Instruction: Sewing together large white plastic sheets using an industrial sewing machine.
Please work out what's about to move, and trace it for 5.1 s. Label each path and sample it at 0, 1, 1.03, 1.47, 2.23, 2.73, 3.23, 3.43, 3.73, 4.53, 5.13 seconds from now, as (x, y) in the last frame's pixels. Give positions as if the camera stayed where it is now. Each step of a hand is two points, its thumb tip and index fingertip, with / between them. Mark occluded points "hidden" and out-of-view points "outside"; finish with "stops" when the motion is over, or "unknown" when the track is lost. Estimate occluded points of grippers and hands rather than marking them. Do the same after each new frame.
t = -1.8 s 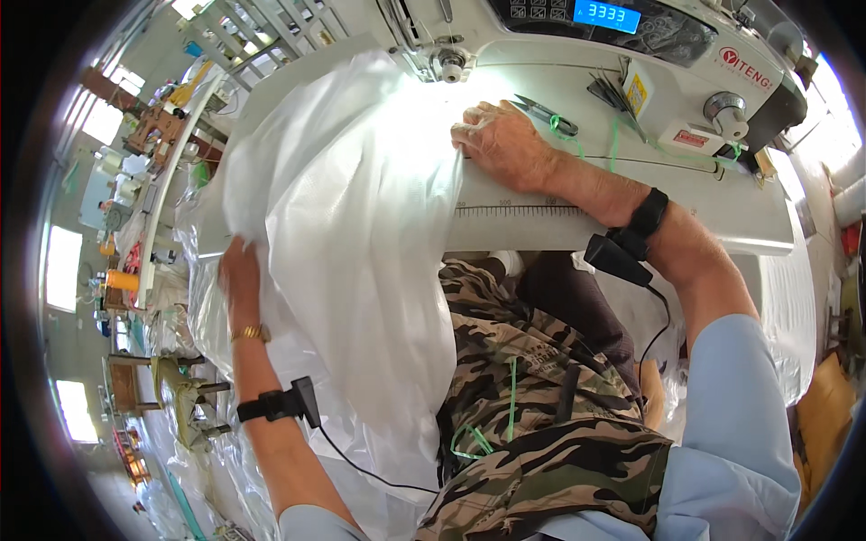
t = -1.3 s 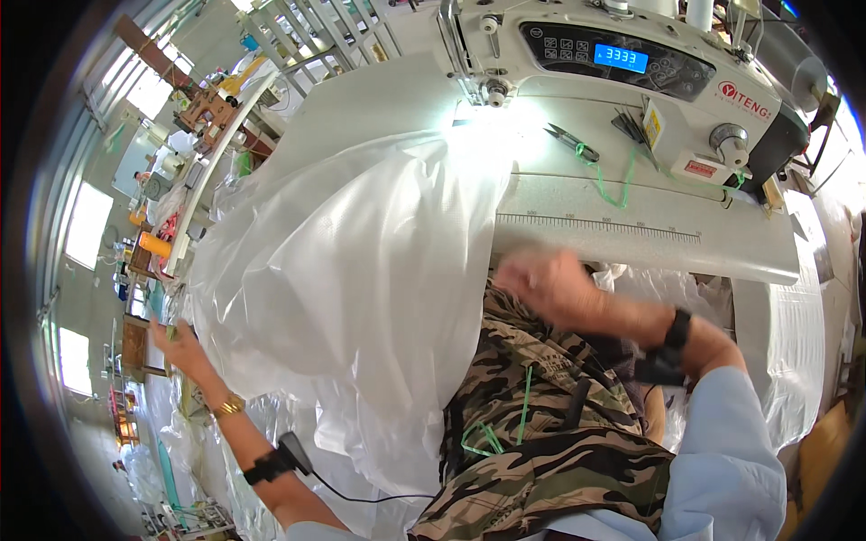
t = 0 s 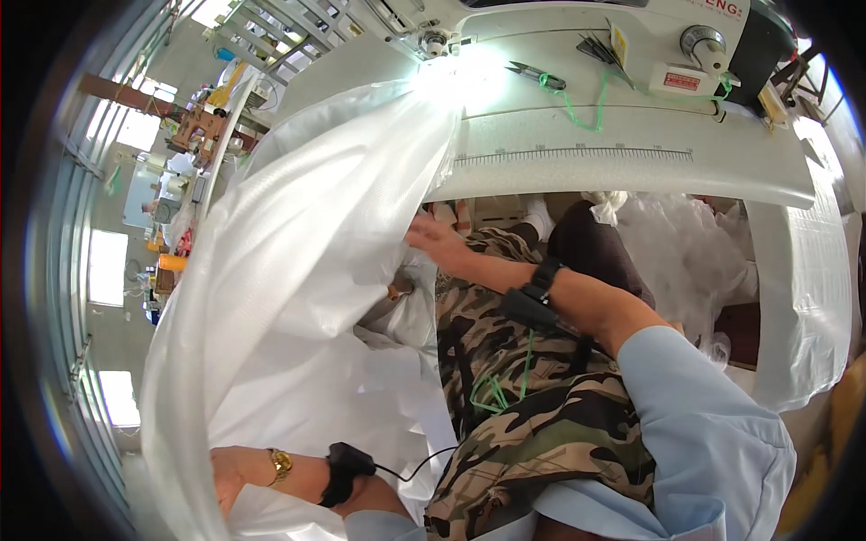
large white plastic sheet: (291, 264) (289, 297) (289, 294) (306, 286) (303, 270) (364, 249) (351, 252) (352, 255) (349, 257) (342, 269) (362, 280)
left hand: (182, 465)/(175, 467) (157, 458)/(157, 460) (156, 458)/(156, 459) (147, 459)/(151, 461) (125, 365)/(121, 381) (302, 250)/(289, 237) (467, 255)/(437, 223) (440, 268)/(431, 248) (396, 267)/(401, 246) (399, 276)/(405, 250) (412, 274)/(405, 255)
right hand: (402, 243)/(395, 232) (445, 245)/(429, 256) (446, 241)/(433, 250) (385, 255)/(375, 247) (447, 315)/(447, 313) (463, 319)/(469, 309) (475, 78)/(473, 79) (472, 81)/(466, 80) (474, 75)/(470, 67) (471, 249)/(470, 256) (541, 272)/(535, 280)

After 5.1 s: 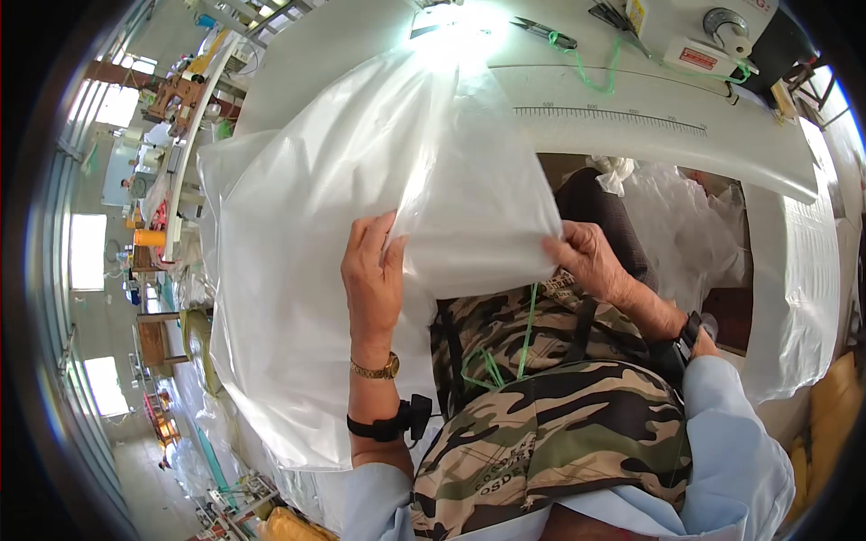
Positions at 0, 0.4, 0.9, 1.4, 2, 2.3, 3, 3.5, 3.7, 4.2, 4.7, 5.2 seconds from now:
large white plastic sheet: (345, 243) (339, 243) (349, 255) (350, 255) (350, 251) (344, 240) (350, 236) (347, 243) (342, 243) (341, 232) (332, 227) (319, 242)
left hand: (401, 237)/(394, 215) (429, 230)/(415, 209) (465, 247)/(453, 239) (479, 242)/(458, 246) (426, 228)/(431, 235) (403, 223)/(407, 223) (475, 231)/(469, 230) (480, 233)/(464, 245) (464, 237)/(453, 246) (381, 82)/(375, 72) (391, 53)/(390, 52) (393, 53)/(394, 55)
right hand: (543, 239)/(534, 247) (453, 244)/(456, 234) (487, 235)/(473, 256) (459, 256)/(447, 255) (441, 282)/(446, 290) (440, 230)/(448, 208) (510, 239)/(523, 229) (478, 295)/(484, 281) (488, 228)/(476, 209) (472, 196)/(471, 183) (474, 204)/(473, 187) (485, 198)/(474, 187)

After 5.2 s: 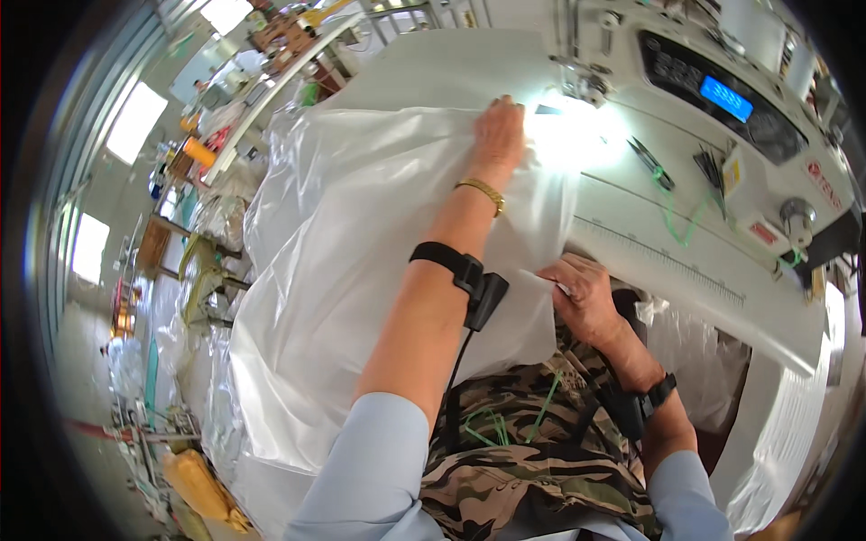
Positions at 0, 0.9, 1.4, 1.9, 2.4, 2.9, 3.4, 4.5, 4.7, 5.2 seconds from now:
large white plastic sheet: (379, 257) (361, 269) (369, 278) (398, 255) (403, 246) (396, 252) (397, 250) (407, 297) (401, 300) (399, 310)
left hand: (515, 114)/(515, 116) (570, 152)/(572, 153) (582, 153)/(582, 154) (573, 148)/(568, 145) (564, 148)/(558, 149) (568, 150)/(562, 151) (566, 149)/(559, 147) (594, 469)/(615, 475) (589, 471)/(612, 478) (440, 262)/(459, 239)
right hand: (547, 290)/(544, 277) (792, 235)/(805, 204) unknown

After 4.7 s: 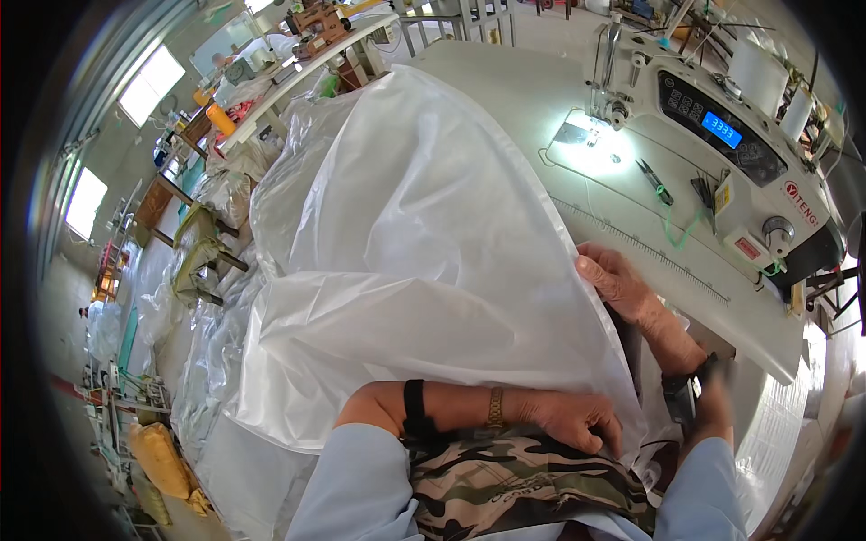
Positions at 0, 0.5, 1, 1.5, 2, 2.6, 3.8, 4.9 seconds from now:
large white plastic sheet: (426, 270) (414, 287) (422, 291) (446, 288) (457, 298) (459, 300) (456, 288) (462, 298)
left hand: (589, 449)/(609, 458) (481, 228)/(500, 212) (440, 129)/(427, 134) (510, 125)/(491, 130) (523, 149)/(518, 148) (554, 176)/(547, 158) (548, 185)/(545, 157) (530, 161)/(529, 141)
right hand: (573, 264)/(563, 265) (546, 337)/(548, 335) (526, 396)/(519, 382) (527, 252)/(523, 241) (564, 173)/(574, 161) (601, 176)/(599, 190) (620, 177)/(606, 191) (556, 202)/(569, 178)

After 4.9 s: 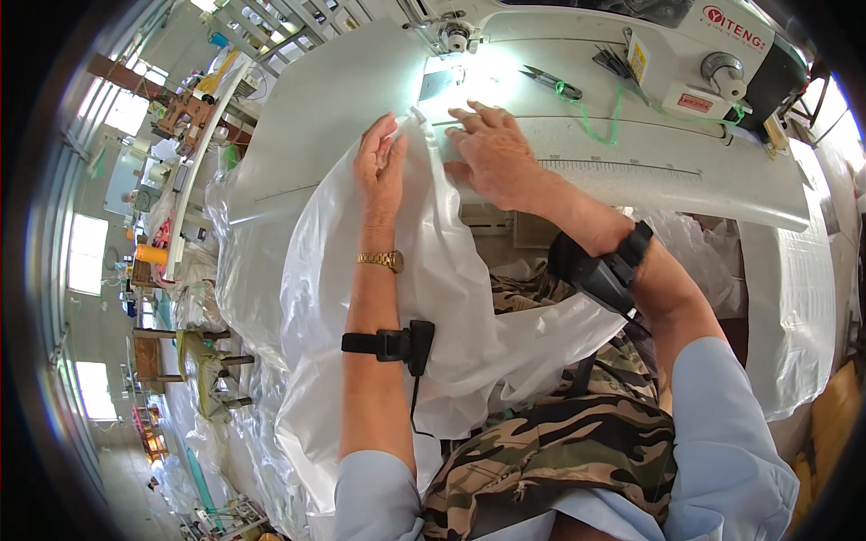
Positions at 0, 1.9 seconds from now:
large white plastic sheet: (413, 311) (428, 282)
left hand: (402, 138)/(392, 118) (487, 113)/(448, 89)
right hand: (451, 164)/(453, 130) (553, 65)/(543, 86)

